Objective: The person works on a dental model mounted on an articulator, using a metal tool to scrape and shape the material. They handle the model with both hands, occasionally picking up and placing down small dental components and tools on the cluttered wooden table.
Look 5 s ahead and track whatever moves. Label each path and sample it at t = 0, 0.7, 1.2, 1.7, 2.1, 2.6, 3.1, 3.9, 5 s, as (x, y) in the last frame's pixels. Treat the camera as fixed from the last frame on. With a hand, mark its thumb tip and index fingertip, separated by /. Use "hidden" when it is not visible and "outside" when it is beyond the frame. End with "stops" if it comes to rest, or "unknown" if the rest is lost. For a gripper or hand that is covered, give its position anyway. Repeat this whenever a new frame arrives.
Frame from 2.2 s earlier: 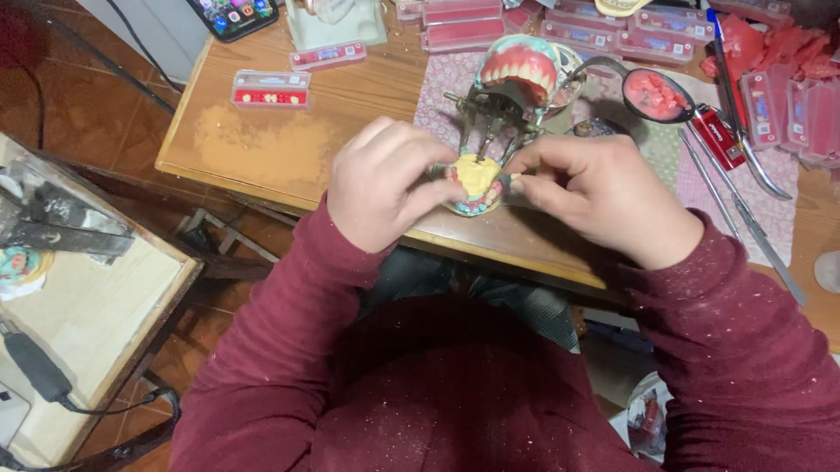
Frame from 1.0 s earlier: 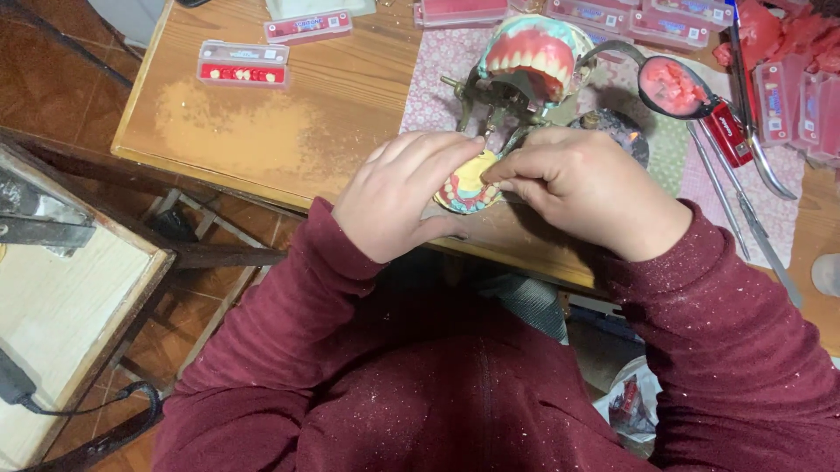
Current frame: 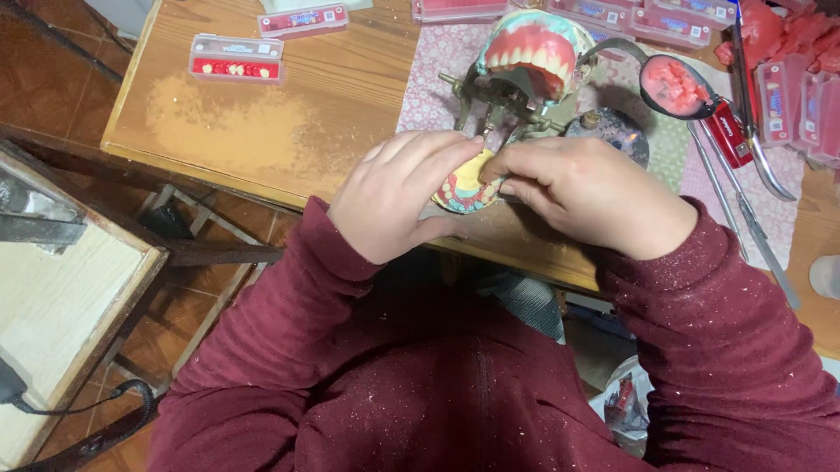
dental model on articulator: (496, 121) (494, 122) (493, 121) (492, 122) (492, 123) (504, 122) (526, 128) (535, 173) (532, 164)
left hand: (454, 230)/(476, 142) (456, 230)/(473, 140) (459, 231)/(472, 139) (458, 232)/(472, 140) (459, 232)/(473, 143) (462, 225)/(467, 117) (572, 31)/(574, 22) (512, 189)/(521, 122) (512, 176)/(522, 115)
right hand: (503, 192)/(491, 176) (503, 190)/(491, 177) (503, 189)/(490, 175) (497, 190)/(489, 177) (498, 191)/(490, 178) (532, 200)/(535, 150) (493, 223)/(537, 162) (498, 242)/(566, 183) (501, 238)/(550, 174)

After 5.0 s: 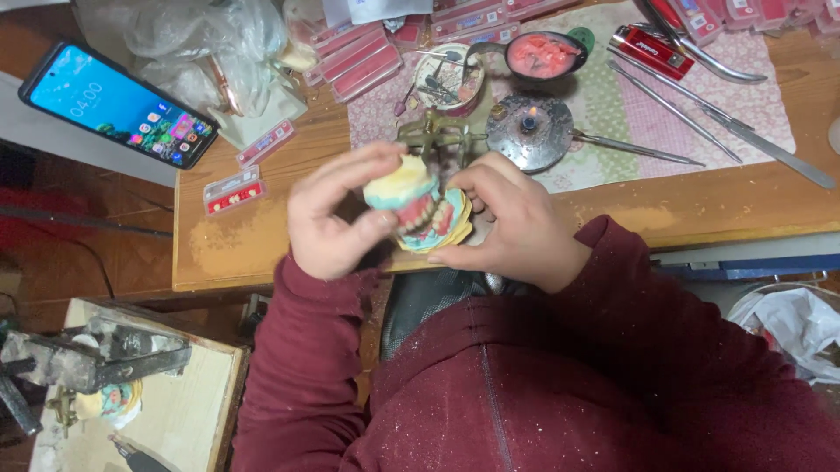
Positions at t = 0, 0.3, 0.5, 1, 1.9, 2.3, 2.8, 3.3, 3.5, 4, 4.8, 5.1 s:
dental model on articulator: (423, 190) (415, 177) (416, 177) (405, 185) (403, 190) stops
left hand: (390, 214)/(388, 161) (396, 142)/(409, 109) (415, 122)/(430, 98) (400, 137)/(420, 111) (408, 145)/(420, 123) (407, 147)/(418, 122) (404, 147)/(416, 117) (400, 146)/(412, 115) (401, 145)/(411, 117) (402, 149)/(413, 124) stops
right hand: (437, 256)/(454, 186) (434, 247)/(448, 196) (428, 248)/(442, 198) (443, 226)/(428, 218) (438, 221)/(427, 222) (438, 223)/(427, 227) (439, 225)/(426, 227) (442, 221)/(429, 218) (437, 225)/(428, 220) (429, 233)/(419, 228) (426, 243)/(414, 234) (437, 239)/(420, 220)

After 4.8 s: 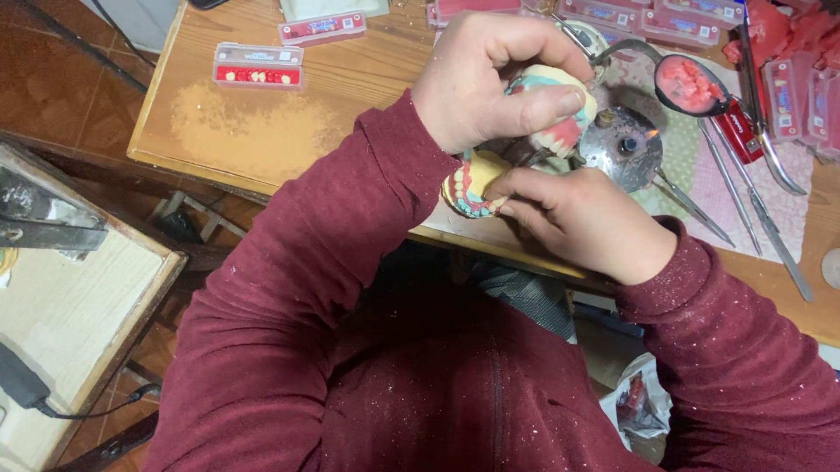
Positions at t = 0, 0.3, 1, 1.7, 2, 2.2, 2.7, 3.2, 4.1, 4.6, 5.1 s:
dental model on articulator: (507, 147) (511, 146) (518, 134) (538, 158) (541, 158) (543, 158) (544, 161) (537, 158) outside (431, 40) (483, 104)
left hand: (567, 102)/(577, 78) (566, 103)/(580, 79) (547, 69)/(553, 52) (519, 144)/(516, 101) (519, 146)/(519, 104) (523, 152)/(522, 107) (518, 163)/(524, 115) (485, 241)/(530, 96) (396, 92)/outside (462, 143)/outside (493, 189)/(428, 67)
right hand: (503, 212)/(491, 198) (510, 212)/(497, 186) (491, 211)/(531, 155) (516, 217)/(565, 165) (515, 221)/(568, 167) (516, 224)/(569, 169) (515, 224)/(569, 172) (512, 224)/(574, 170) (429, 263)/(434, 182) (831, 398)/(826, 424) outside

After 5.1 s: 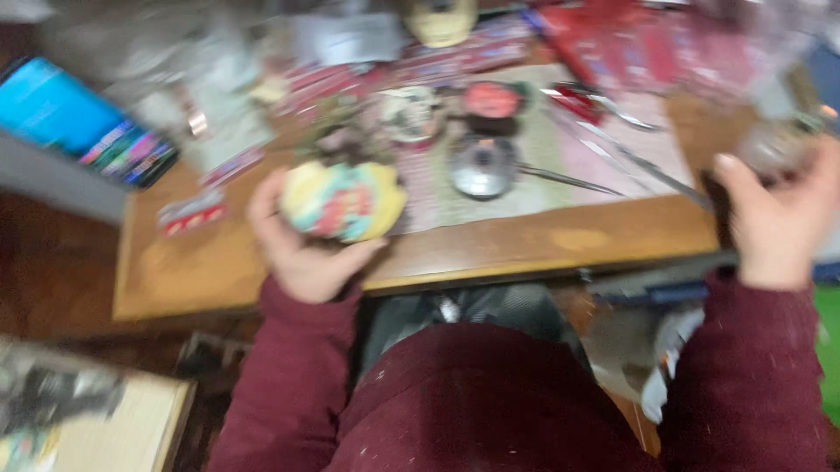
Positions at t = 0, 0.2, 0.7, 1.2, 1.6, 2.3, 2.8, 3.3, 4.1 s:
dental model on articulator: (341, 186) (355, 193) (363, 194) (358, 193) (344, 186) (351, 201) (362, 195) (365, 198) (369, 196)
translucent plastic torch bottle: (777, 147) (613, 184) (456, 230) (510, 215) (812, 133) (765, 143) (723, 152) stops
thin metal wax carving tool: (571, 181) (571, 181) (571, 181) (571, 181) (571, 181) (566, 184) (570, 153) (567, 164) (569, 163)
left hand: (383, 242)/(285, 180) (388, 256)/(301, 186) (396, 254)/(312, 187) (391, 254)/(313, 185) (380, 243)/(290, 184) (385, 265)/(303, 194) (395, 257)/(318, 170) (394, 262)/(324, 173) (398, 257)/(327, 172)
right hand: (721, 166)/(772, 147) (572, 210)/(607, 184) (436, 264)/(454, 208) (487, 249)/(509, 201) (778, 148)/(825, 124) (585, 193)/(582, 200) (559, 147)/(551, 145) (579, 148)/(554, 157) (578, 152)/(556, 153)

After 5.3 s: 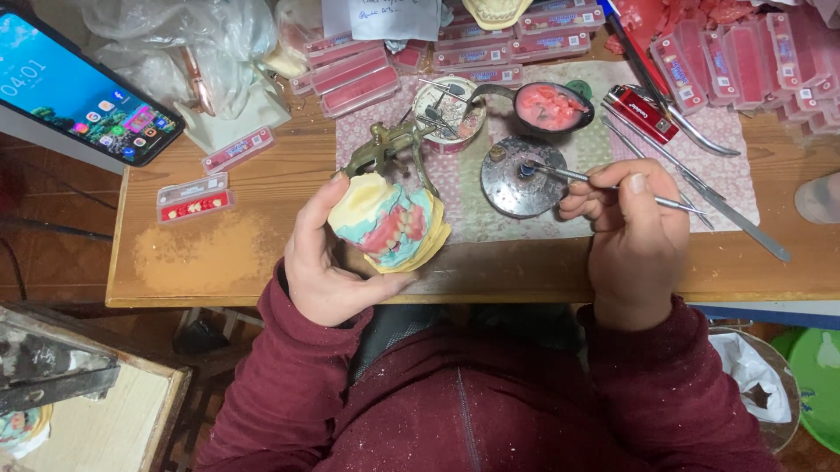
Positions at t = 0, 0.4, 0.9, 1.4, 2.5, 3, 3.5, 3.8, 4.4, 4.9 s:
dental model on articulator: (388, 210) (388, 210) (388, 210) (390, 210) (388, 210) (397, 220) stops
thin metal wax carving tool: (619, 189) (619, 189) (618, 189) (618, 191) (617, 190) (567, 252) (531, 269) stops
left hand: (416, 275)/(342, 181) (417, 275)/(343, 181) (416, 275)/(342, 181) (418, 275)/(343, 182) (415, 277)/(344, 183) (416, 287)/(347, 201) (409, 274)/(348, 209) stops
right hand: (640, 175)/(607, 179) (640, 177)/(606, 179) (638, 176)/(607, 179) (639, 178)/(607, 181) (637, 177)/(606, 180) (544, 234)/(536, 237) (473, 262)/(499, 261) stops

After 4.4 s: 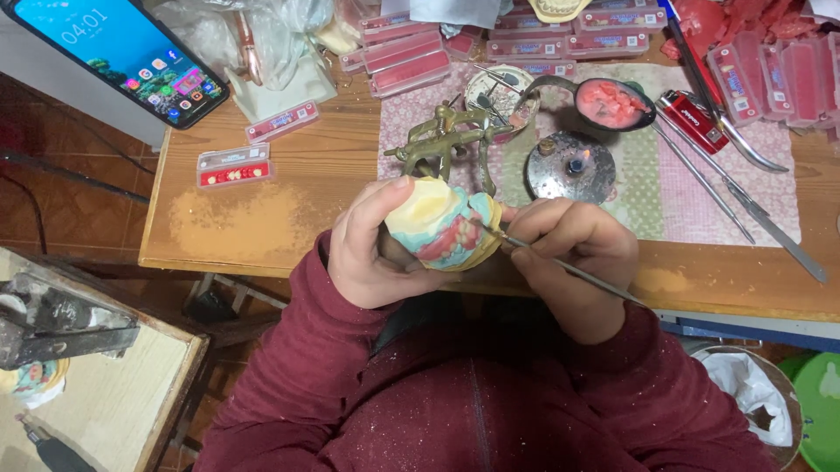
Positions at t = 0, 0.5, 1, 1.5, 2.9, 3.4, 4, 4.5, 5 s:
dental model on articulator: (442, 207) (442, 207) (442, 205) (442, 204) (433, 188) (430, 193) stops
thin metal wax carving tool: (564, 266) (563, 268) (557, 261) (556, 261) (665, 183) (670, 192) stops
left hand: (446, 262)/(405, 182) (445, 261)/(406, 182) (456, 270)/(405, 179) (460, 267)/(408, 179) (457, 260)/(385, 164) (451, 265)/(387, 162) (449, 269)/(393, 162) stops
right hand: (511, 253)/(539, 256) (511, 251)/(542, 254) (511, 242)/(540, 247) (508, 238)/(536, 243) (669, 168)/(640, 165) (692, 169)/(649, 176) (692, 174)/(655, 174) stops

